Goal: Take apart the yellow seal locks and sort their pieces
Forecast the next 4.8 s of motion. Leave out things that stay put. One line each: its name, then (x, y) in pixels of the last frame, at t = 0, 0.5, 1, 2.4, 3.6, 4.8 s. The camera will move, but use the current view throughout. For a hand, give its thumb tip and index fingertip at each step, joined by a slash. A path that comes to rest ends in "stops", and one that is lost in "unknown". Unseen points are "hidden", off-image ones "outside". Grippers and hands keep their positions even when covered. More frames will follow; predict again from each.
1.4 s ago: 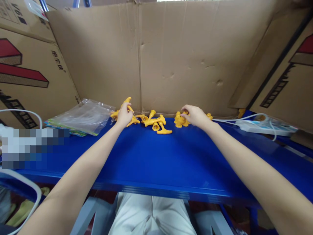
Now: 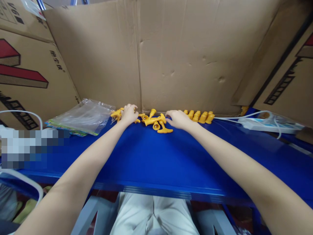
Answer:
yellow T-shaped seal lock handle: (165, 130) (158, 128) (153, 119) (149, 115) (149, 118) (129, 103)
yellow cone-shaped seal lock body: hidden hidden (160, 119) (162, 115) (162, 117) (202, 118)
left hand: (136, 112)/(138, 109) (147, 119)/(150, 119) (150, 117)/(152, 119) (151, 118)/(151, 111) (151, 121)/(150, 116) (132, 110)/(134, 107)
right hand: (166, 119)/(166, 118) (157, 127)/(156, 123) (158, 115)/(157, 115) (163, 117)/(160, 116) (163, 118)/(161, 116) (200, 118)/(201, 114)

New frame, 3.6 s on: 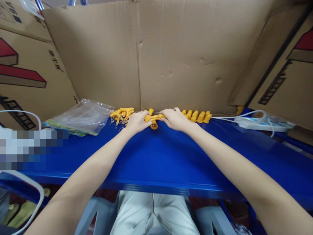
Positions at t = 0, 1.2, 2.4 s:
yellow T-shaped seal lock handle: (149, 118) (128, 103) (129, 110)
yellow cone-shaped seal lock body: (161, 117) (200, 118) (204, 114)
left hand: (150, 121)/(150, 115) (131, 109)/(134, 107) (129, 110)/(129, 107)
right hand: (162, 118)/(160, 116) (198, 117)/(199, 113) (201, 112)/(202, 107)

